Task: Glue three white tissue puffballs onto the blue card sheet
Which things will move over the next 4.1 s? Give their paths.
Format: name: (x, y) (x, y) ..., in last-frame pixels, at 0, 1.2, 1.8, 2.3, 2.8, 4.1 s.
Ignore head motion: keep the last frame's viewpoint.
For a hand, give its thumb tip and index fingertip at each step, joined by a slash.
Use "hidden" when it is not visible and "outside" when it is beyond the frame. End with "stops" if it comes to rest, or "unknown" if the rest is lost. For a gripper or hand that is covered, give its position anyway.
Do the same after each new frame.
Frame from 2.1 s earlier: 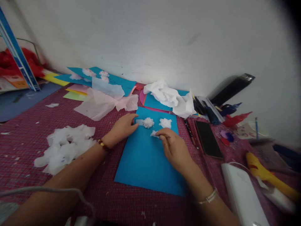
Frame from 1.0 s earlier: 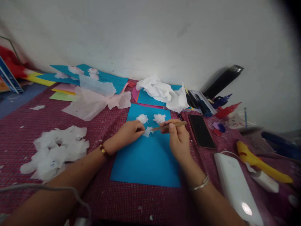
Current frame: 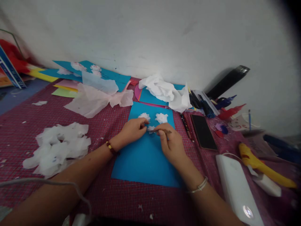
wooden stick: (163, 132) (169, 132) (169, 132) (170, 132) (170, 132) (173, 125)
small white tissue square: hidden hidden hidden hidden (101, 134) (148, 133)
left hand: (145, 128)/(148, 126) (75, 133)/(76, 134) (73, 125)/(71, 129) (85, 125)/(85, 127) (108, 130)/(105, 130) (151, 133)/(146, 135)
right hand: (160, 131)/(154, 131) (171, 123)/(167, 125) (172, 122)/(167, 125) (172, 122)/(168, 125) (174, 122)/(169, 125) (179, 119)/(174, 123)

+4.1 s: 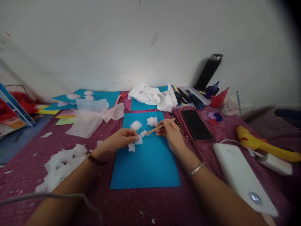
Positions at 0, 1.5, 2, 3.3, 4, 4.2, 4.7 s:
wooden stick: (160, 126) (160, 128) (155, 133) (157, 131) (158, 130) (158, 132) (154, 133)
small white tissue square: (139, 139) (145, 136) (144, 134) hidden hidden hidden hidden
small white tissue square: (132, 148) (140, 145) (140, 145) (134, 140) (142, 140) (142, 140) hidden
left hand: (141, 139)/(138, 141) (143, 136)/(142, 137) (141, 136)/(139, 136) (135, 142)/(136, 137) (139, 138)/(142, 139) (140, 138)/(141, 139) (133, 129)/(134, 129)
right hand: (163, 119)/(162, 123) (161, 123)/(159, 127) (154, 130)/(149, 133) (157, 128)/(152, 130) (158, 127)/(153, 130) (158, 128)/(153, 131) (151, 132)/(146, 135)

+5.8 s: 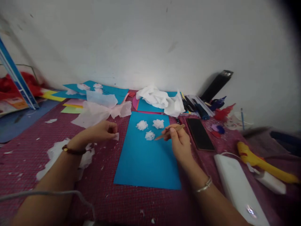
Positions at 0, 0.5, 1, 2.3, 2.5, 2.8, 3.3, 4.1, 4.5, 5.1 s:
small white tissue square: (116, 136) (143, 147) (149, 140) hidden hidden hidden hidden hidden hidden hidden
small white tissue square: hidden hidden hidden hidden hidden hidden hidden (136, 137) (150, 137) (154, 140)
left hand: (116, 138)/(113, 138) (143, 146)/(142, 145) (146, 139)/(145, 142) (112, 121)/(112, 122) (94, 135)/(96, 135) (82, 132)/(87, 130) (83, 144)/(92, 143) (139, 135)/(134, 137) (151, 136)/(152, 134) (152, 135)/(153, 137)
right hand: (171, 128)/(166, 129) (165, 129)/(160, 131) (175, 127)/(169, 130) (173, 126)/(169, 128) (171, 127)/(168, 128) (170, 127)/(167, 129) (171, 127)/(167, 129) (177, 123)/(172, 126) stops

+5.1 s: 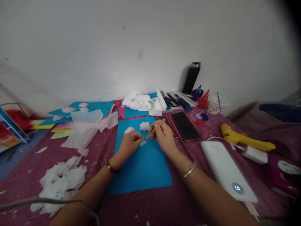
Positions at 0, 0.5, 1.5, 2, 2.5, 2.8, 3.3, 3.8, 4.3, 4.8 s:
wooden stick: (154, 130) (151, 132) (156, 129) (157, 129) (153, 131) (150, 131) (153, 131) (149, 133) (152, 130) (154, 129)
small white tissue square: (83, 152) (83, 152) (83, 152) (86, 153) (113, 149) (132, 147) (128, 140) (133, 146) (131, 148) (141, 143)
left hand: (140, 139)/(141, 141) (139, 135)/(140, 137) (105, 147)/(109, 146) (84, 152)/(83, 152) unknown
right hand: (156, 123)/(153, 126) (152, 126)/(149, 129) (156, 124)/(155, 126) (157, 124)/(156, 126) (155, 124)/(154, 126) (153, 123)/(152, 127) (154, 123)/(152, 127) (149, 126)/(148, 130) (154, 123)/(152, 127) (155, 123)/(153, 126)

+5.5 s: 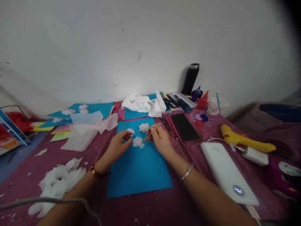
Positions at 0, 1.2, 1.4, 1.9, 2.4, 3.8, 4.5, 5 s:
small white tissue square: hidden hidden hidden (107, 148) (139, 143) hidden hidden hidden
small white tissue square: hidden hidden hidden hidden hidden hidden (69, 163) (122, 143)
left hand: (132, 139)/(132, 135) (76, 155)/(78, 155) (77, 163)/(75, 166) (101, 148)/(98, 150) (138, 143)/(138, 146) (101, 137)/(102, 137) (74, 158)/(73, 160) (122, 140)/(122, 138)

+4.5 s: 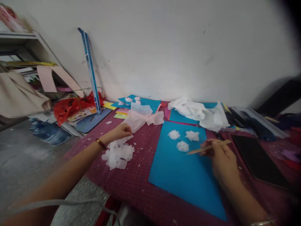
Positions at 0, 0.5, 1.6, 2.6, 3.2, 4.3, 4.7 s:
wooden stick: (209, 148) (203, 148) (204, 148) (210, 147) (208, 148) (201, 145) (205, 146)
small white tissue square: (128, 137) (173, 141) (182, 149) hidden hidden hidden hidden
small white tissue square: hidden hidden hidden hidden (133, 136) (169, 138) (177, 146)
left hand: (132, 135)/(131, 136) (175, 139)/(173, 137) (180, 149)/(180, 149) (138, 126)/(136, 127) (139, 134)/(136, 135) (170, 136)/(168, 137) (179, 145)/(177, 143)
right hand: (212, 141)/(208, 142) (208, 140)/(203, 143) (209, 141)/(203, 143) (213, 140)/(209, 141) (210, 141)/(206, 143) (206, 140)/(201, 142) (209, 140)/(205, 142)

